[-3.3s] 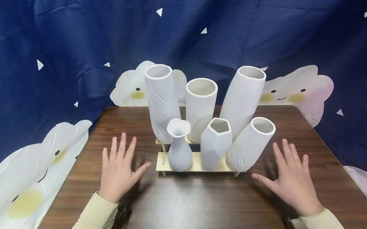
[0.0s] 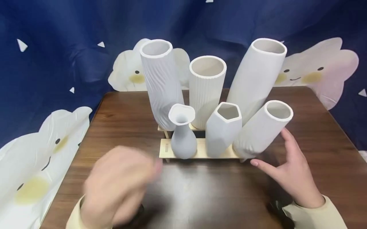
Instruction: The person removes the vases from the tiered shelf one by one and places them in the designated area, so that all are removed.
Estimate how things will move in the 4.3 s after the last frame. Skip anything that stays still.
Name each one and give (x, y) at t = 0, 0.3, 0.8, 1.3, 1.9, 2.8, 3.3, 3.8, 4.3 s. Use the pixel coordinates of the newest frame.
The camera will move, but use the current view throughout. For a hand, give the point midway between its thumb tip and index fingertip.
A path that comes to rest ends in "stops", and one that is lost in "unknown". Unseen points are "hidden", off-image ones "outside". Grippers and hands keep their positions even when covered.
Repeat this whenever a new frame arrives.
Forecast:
short white textured vase: (262, 131) (262, 131) (262, 132) (265, 133) (284, 128) (303, 112) (303, 108) (306, 107) (313, 108)
left hand: (151, 181) (162, 145) (171, 149) stops
right hand: (266, 142) (264, 140) (259, 138) (262, 138) (279, 132) (298, 114) (298, 109) (302, 108) (307, 110)

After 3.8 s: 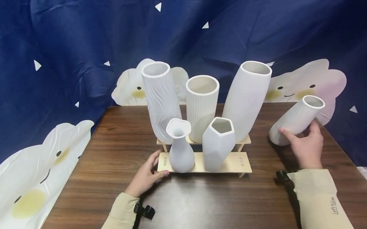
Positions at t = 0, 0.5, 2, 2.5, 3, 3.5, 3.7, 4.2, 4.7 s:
short white textured vase: (296, 121) (303, 122) (305, 122) stops
right hand: (295, 122) (300, 123) (308, 122) (323, 118) (338, 115) (321, 117) (307, 120) (284, 132) (256, 144)

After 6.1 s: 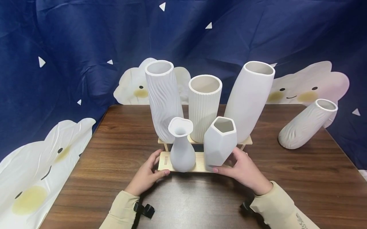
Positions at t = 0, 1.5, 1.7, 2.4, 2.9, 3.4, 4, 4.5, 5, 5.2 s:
white faceted vase: (220, 144) (259, 148) (269, 147) (289, 143) (297, 143) (303, 143) (311, 144) (315, 144) (321, 144) (323, 143)
right hand: (218, 158) (250, 163) (257, 161) (276, 154) (284, 151) (290, 153) (296, 153) (301, 154) (306, 155) (308, 155)

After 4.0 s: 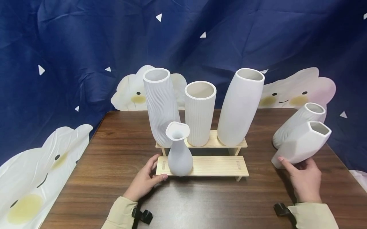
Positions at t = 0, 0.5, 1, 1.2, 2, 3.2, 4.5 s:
white faceted vase: (302, 145) (307, 145) (312, 145) (315, 145) (316, 145) stops
right hand: (289, 154) (293, 155) (298, 156) (300, 156) (308, 152) (275, 155) (195, 162)

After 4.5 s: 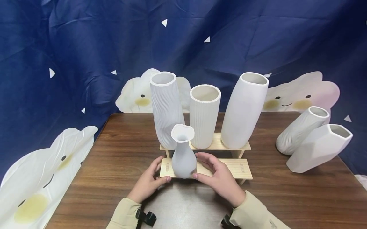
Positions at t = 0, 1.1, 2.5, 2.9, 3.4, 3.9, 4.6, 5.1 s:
white bulb vase with flared neck: (184, 155) (191, 157) (270, 167) (290, 168) (312, 173) (324, 176) (331, 174) (331, 176)
right hand: (199, 164) (195, 163) (265, 173) (284, 174) (308, 180) (319, 178) (324, 175) unknown

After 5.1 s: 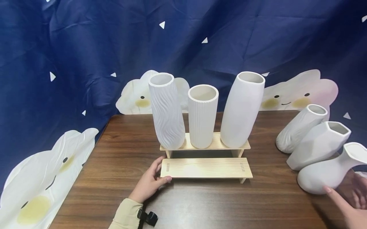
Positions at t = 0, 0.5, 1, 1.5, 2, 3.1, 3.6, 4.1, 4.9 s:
tall smooth white vase: (243, 110) (243, 110) (243, 110) (243, 110) (243, 110) (263, 107) (276, 106) (276, 114) (271, 119)

